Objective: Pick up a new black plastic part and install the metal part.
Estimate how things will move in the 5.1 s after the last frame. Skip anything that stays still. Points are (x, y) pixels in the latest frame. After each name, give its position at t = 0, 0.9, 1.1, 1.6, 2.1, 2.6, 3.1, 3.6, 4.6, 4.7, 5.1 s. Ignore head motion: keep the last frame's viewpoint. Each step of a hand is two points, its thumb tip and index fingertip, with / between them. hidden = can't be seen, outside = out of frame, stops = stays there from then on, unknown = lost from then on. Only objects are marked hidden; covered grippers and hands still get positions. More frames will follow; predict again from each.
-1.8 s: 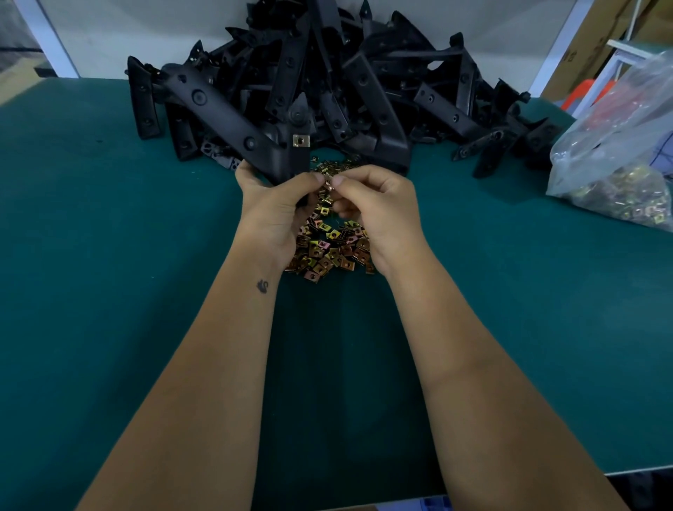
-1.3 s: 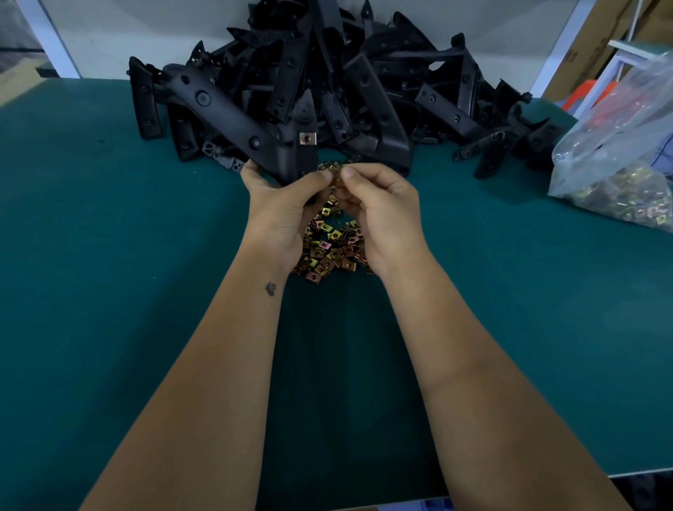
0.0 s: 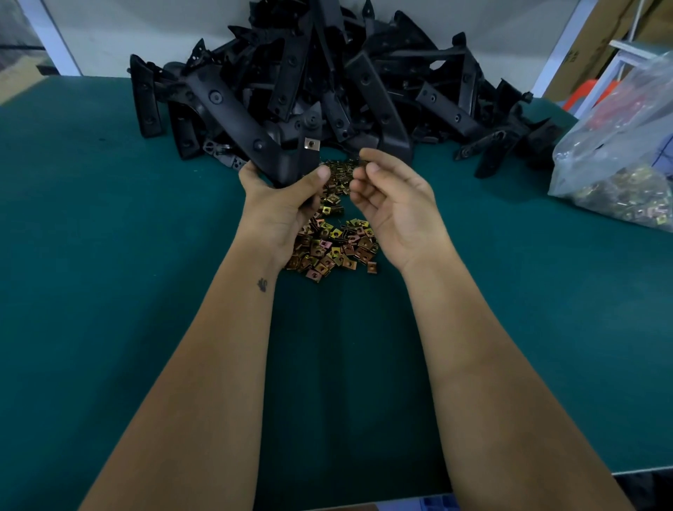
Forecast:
black angled plastic part: (263, 145) (265, 149) (272, 149) (281, 146) (299, 146) (302, 147) (303, 146) (299, 145) (276, 153) (269, 158) (270, 166)
copper-colored metal clip: (362, 164) (331, 178) (329, 180) (330, 181) hidden hidden hidden hidden hidden hidden (347, 166)
left hand: (322, 169)/(280, 156) (302, 187)/(304, 164) (306, 187)/(305, 157) (312, 186)/(309, 154) (329, 186)/(325, 153) (333, 188)/(328, 155) (332, 192)/(327, 159) (333, 189)/(326, 157) (328, 182)/(318, 157) (320, 178)/(319, 158) (317, 181)/(325, 171)
right hand: (367, 171)/(359, 156) (335, 186)/(333, 176) (334, 187)/(332, 178) (332, 186)/(332, 177) (340, 179)/(357, 154) (341, 182)/(354, 152) (342, 183)/(350, 154) (340, 179)/(349, 165) (341, 168)/(338, 170) (333, 167)/(336, 169) (321, 171)/(338, 175)

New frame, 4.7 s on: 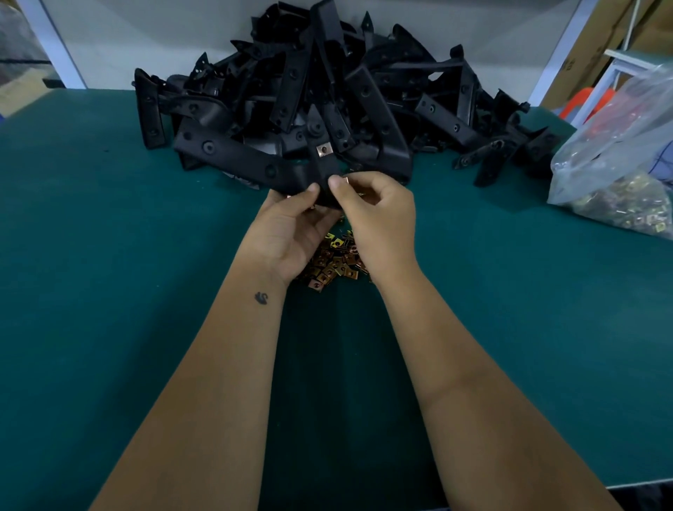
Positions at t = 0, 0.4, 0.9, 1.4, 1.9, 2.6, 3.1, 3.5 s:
black angled plastic part: (271, 170) (272, 177) (280, 175) (281, 175) (277, 175) (282, 174) (307, 176) (301, 177)
copper-colored metal clip: hidden (348, 177) (355, 183) (349, 187) (345, 179) (345, 170) (374, 161) (367, 167)
left hand: (322, 189)/(320, 169) (319, 191)/(326, 182) (327, 192)/(337, 179) (326, 194)/(338, 179) (323, 190)/(335, 177) (311, 180)/(313, 180) (310, 174)/(307, 176) (304, 175)/(300, 176)
right hand: (334, 178)/(337, 181) (322, 183)/(339, 186) (324, 177)/(340, 197) (323, 179)/(332, 196) (322, 180)/(346, 188) (329, 182)/(337, 177) (359, 168)/(371, 162) (352, 176)/(361, 161)

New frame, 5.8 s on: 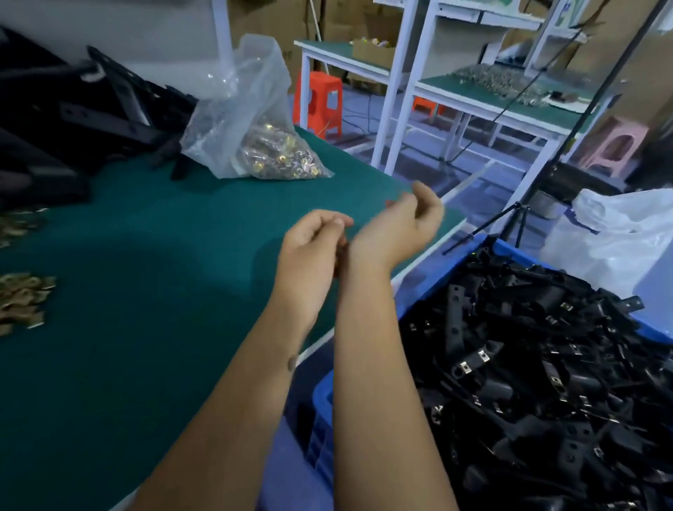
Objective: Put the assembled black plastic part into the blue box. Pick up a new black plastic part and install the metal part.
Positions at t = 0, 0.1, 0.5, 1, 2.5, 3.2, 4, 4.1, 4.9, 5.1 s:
black angled plastic part: (37, 163) (37, 163) (37, 163) (37, 163) outside outside outside outside outside outside
left hand: (335, 226)/(352, 230) (266, 211)/(281, 212) outside outside outside outside outside outside outside outside

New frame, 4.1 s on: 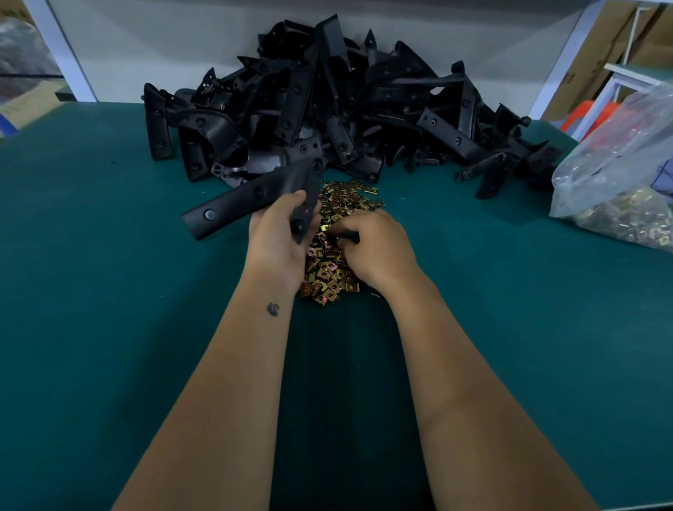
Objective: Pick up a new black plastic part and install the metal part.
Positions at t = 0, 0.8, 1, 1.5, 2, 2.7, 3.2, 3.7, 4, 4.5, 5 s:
black angled plastic part: (265, 191) (287, 188) (288, 188) (290, 184) (297, 179) (295, 179) (303, 177) (304, 170) (301, 168) (295, 161) (189, 174)
copper-colored metal clip: hidden hidden (348, 195) (348, 195) (347, 192) (350, 194) (352, 196) (350, 197) (347, 200) (338, 194) (237, 171)
left hand: (302, 195)/(301, 194) (319, 199)/(324, 196) (322, 196)/(323, 193) (325, 206)/(331, 190) (328, 200)/(329, 188) (326, 198)/(327, 189) (333, 199)/(331, 190) (335, 198)/(324, 184) (334, 202)/(321, 182) (329, 198)/(313, 179) (236, 186)/(228, 176)
right hand: (341, 236)/(323, 229) (359, 199)/(360, 188) (354, 201)/(353, 187) (350, 206)/(350, 186) (346, 204)/(349, 188) (358, 198)/(358, 186) (357, 199)/(361, 186) (353, 199)/(360, 183) (348, 203)/(359, 187) (345, 197)/(355, 190) (304, 253)/(303, 233)

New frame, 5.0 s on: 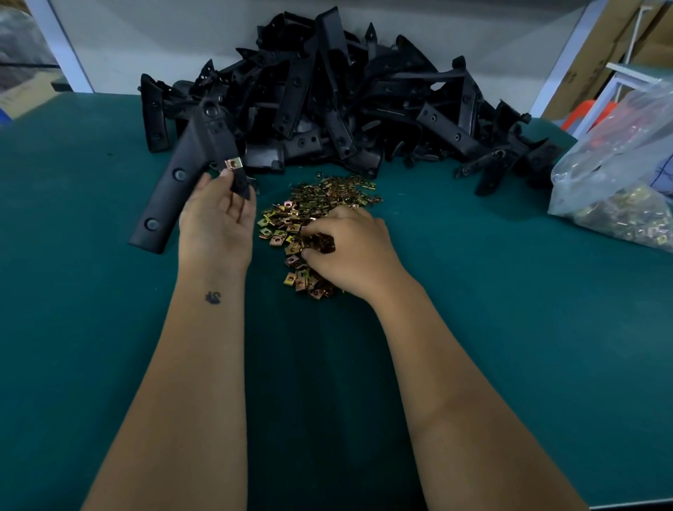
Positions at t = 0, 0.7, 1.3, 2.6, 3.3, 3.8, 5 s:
black angled plastic part: (185, 166) (196, 170) (264, 165) (301, 170) (299, 165) (288, 166) (280, 165)
copper-colored metal clip: (233, 163) (245, 171) (305, 179) (330, 203) hidden hidden hidden
yellow-gold metal clip: hidden (337, 221) (351, 189) (363, 183) (357, 180) (348, 187) (339, 185)
left hand: (232, 178)/(224, 168) (245, 182)/(238, 175) (299, 184)/(300, 181) (325, 193)/(318, 193) (329, 178)/(317, 183) (320, 185)/(313, 183) (322, 181)/(298, 175)
right hand: (300, 247)/(300, 227) (343, 222)/(328, 209) (351, 198)/(349, 179) (365, 189)/(374, 168) (359, 186)/(369, 165) (345, 192)/(356, 169) (339, 194)/(347, 183)

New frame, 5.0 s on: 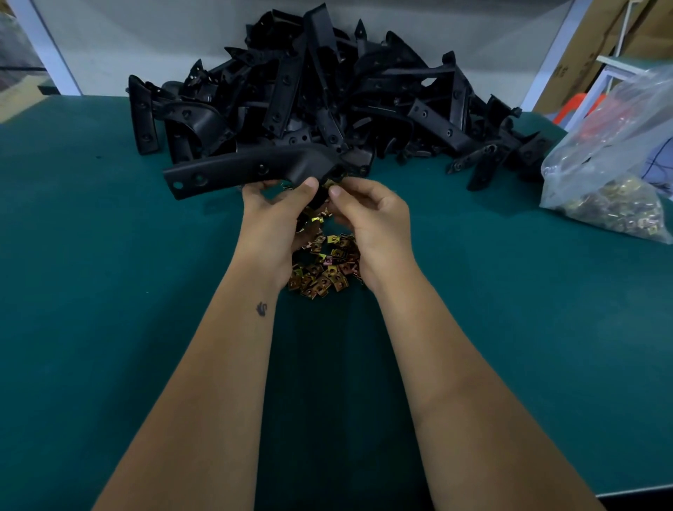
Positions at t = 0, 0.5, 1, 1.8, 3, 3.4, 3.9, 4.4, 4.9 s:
black angled plastic part: (270, 164) (273, 174) (272, 174) (281, 183) (262, 171) (266, 173) (334, 167) (378, 149) (650, 195)
copper-colored metal clip: hidden (314, 210) (312, 213) (308, 218) (303, 193) (306, 194) (367, 180) (435, 164) outside
yellow-gold metal clip: (330, 183) (328, 178) (328, 179) (325, 189) (302, 156) (309, 156) (391, 145) (444, 121) outside
left hand: (313, 179)/(289, 174) (311, 183)/(307, 184) (313, 183)/(307, 183) (313, 188)/(318, 195) (292, 183)/(308, 173) (297, 182)/(304, 177) (271, 177)/(271, 176) (327, 191)/(321, 181) (551, 253)/(552, 247)
right hand: (330, 192)/(338, 181) (336, 191)/(327, 185) (335, 195)/(331, 190) (329, 187)/(328, 193) (322, 196)/(318, 193) (306, 201)/(303, 205) (370, 175)/(371, 185) (387, 162)/(385, 168) (597, 206)/(614, 238)

